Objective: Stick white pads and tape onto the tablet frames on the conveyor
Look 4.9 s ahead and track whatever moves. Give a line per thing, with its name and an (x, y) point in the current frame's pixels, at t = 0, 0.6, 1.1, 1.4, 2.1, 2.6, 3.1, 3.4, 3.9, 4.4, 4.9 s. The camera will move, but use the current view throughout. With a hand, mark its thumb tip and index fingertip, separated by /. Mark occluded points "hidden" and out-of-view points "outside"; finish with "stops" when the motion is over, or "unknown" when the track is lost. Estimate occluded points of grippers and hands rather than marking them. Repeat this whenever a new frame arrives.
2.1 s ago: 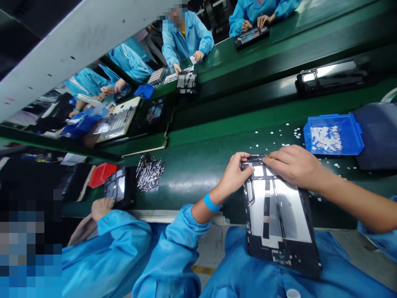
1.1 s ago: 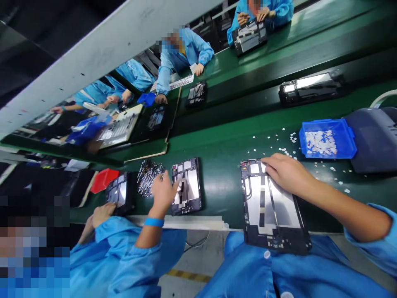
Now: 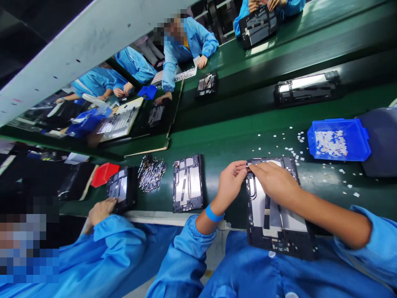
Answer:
left hand: (247, 169)/(247, 163) (250, 175)/(249, 160) (251, 176)/(250, 160) (249, 173)/(244, 158) (249, 172)/(245, 157) (250, 173)/(245, 157) (240, 172)/(237, 158) (236, 171)/(242, 165) (243, 171)/(250, 164) (243, 172)/(251, 166) (247, 182)/(251, 175)
right hand: (260, 175)/(249, 167) (256, 170)/(255, 173) (258, 173)/(257, 177) (298, 149)/(300, 154) (259, 169)/(259, 174) (261, 170)/(262, 176) (301, 153)/(299, 153) (255, 160)/(260, 167) (255, 160)/(261, 167) (263, 170)/(254, 167) (294, 171)/(290, 155)

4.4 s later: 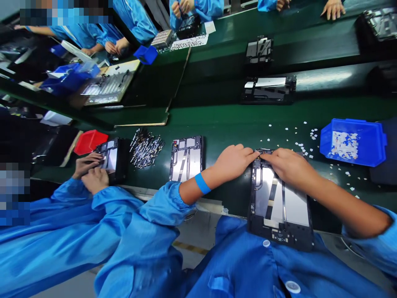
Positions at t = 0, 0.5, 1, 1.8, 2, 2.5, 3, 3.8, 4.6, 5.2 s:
black tablet frame with silver panels: (280, 199) (280, 197) (275, 195) (287, 197) (292, 201) stops
small piece of white tape: hidden hidden hidden (366, 189) (300, 174) (281, 170) hidden hidden hidden hidden
left hand: (249, 160)/(258, 156) (252, 171)/(257, 165) (256, 178)/(255, 161) (266, 177)/(263, 163) (297, 179)/(290, 171) (282, 173)/(277, 168) (257, 170)/(259, 174) (260, 174)/(264, 169) (266, 155)/(266, 159) (264, 155)/(265, 157)
right hand: (271, 161)/(261, 157) (305, 166)/(303, 150) (338, 180)/(334, 167) (378, 193)/(370, 196) (304, 182)/(298, 184) (284, 173)/(278, 177) (283, 160)/(269, 154) stops

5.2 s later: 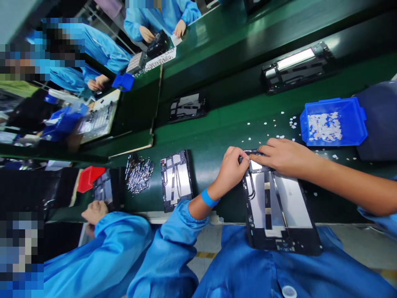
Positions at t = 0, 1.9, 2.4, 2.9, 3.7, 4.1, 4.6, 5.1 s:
black tablet frame with silver panels: (279, 202) hidden (164, 187) stops
black tablet frame with silver panels: (297, 68) (297, 68) hidden hidden (273, 218) (277, 218) (273, 218) (271, 217)
right hand: (266, 159)/(252, 157) (263, 183)/(258, 155) unknown

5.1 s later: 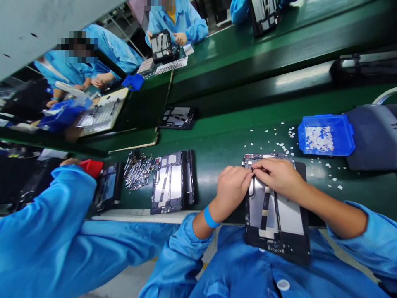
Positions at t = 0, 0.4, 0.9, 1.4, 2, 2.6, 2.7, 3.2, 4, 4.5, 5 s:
black tablet frame with silver panels: (274, 205) (275, 204) (276, 205) (273, 204) (273, 203) (271, 203) (271, 203) (265, 201) (264, 201) (270, 203) (271, 205)
left hand: (252, 173)/(252, 175) (251, 172)/(253, 175) (249, 168)/(245, 168) (247, 172)/(247, 172) (247, 172)/(246, 173) (249, 172)/(250, 173) (249, 172)/(250, 172) (245, 171)/(246, 170) (244, 170)/(249, 163) (243, 170)/(250, 163) (235, 167)/(245, 159)
right hand: (257, 169)/(251, 172) (265, 164)/(264, 169) (267, 167)/(265, 170) (255, 167)/(254, 171) (263, 166)/(262, 169) (259, 168)/(257, 173) (258, 168)/(257, 172) (287, 154)/(287, 158) (256, 161)/(262, 167) (260, 161)/(260, 164) (265, 170)/(252, 168)

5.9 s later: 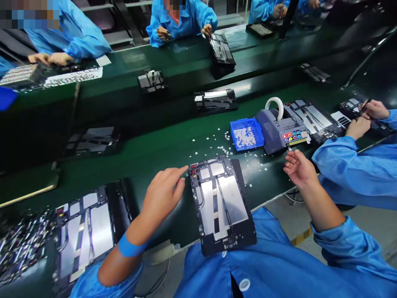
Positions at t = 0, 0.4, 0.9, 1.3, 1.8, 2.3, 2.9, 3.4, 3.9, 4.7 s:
small piece of white tape: (290, 150) (271, 158) hidden hidden hidden hidden hidden hidden hidden hidden
left hand: (181, 179)/(188, 169) (184, 184)/(189, 177) (188, 180)/(189, 183) (194, 185)/(195, 189) (197, 173)/(197, 176) (196, 172)/(197, 176) (195, 172)/(196, 175) (196, 172)/(197, 175) (196, 171)/(197, 175) (197, 173)/(195, 169)
right hand: (292, 150)/(289, 154) (271, 161)/(272, 164) (211, 178)/(206, 177) (212, 171)/(202, 170) stops

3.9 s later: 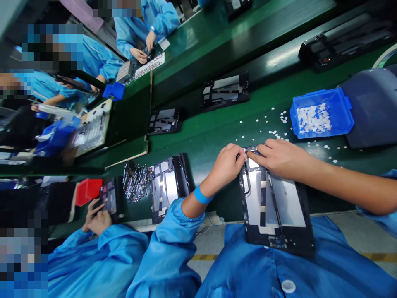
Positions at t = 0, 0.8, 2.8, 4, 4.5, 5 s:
black tablet frame with silver panels: (275, 199) (274, 200) hidden (146, 206) stops
black tablet frame with silver panels: (226, 90) (226, 90) (191, 101) (269, 203) (269, 207) (268, 209)
right hand: (263, 158)/(251, 154) (263, 158)/(252, 155) (207, 100)/(211, 99) (293, 193)/(290, 167) (267, 170)/(258, 158) (241, 165)/(241, 170)

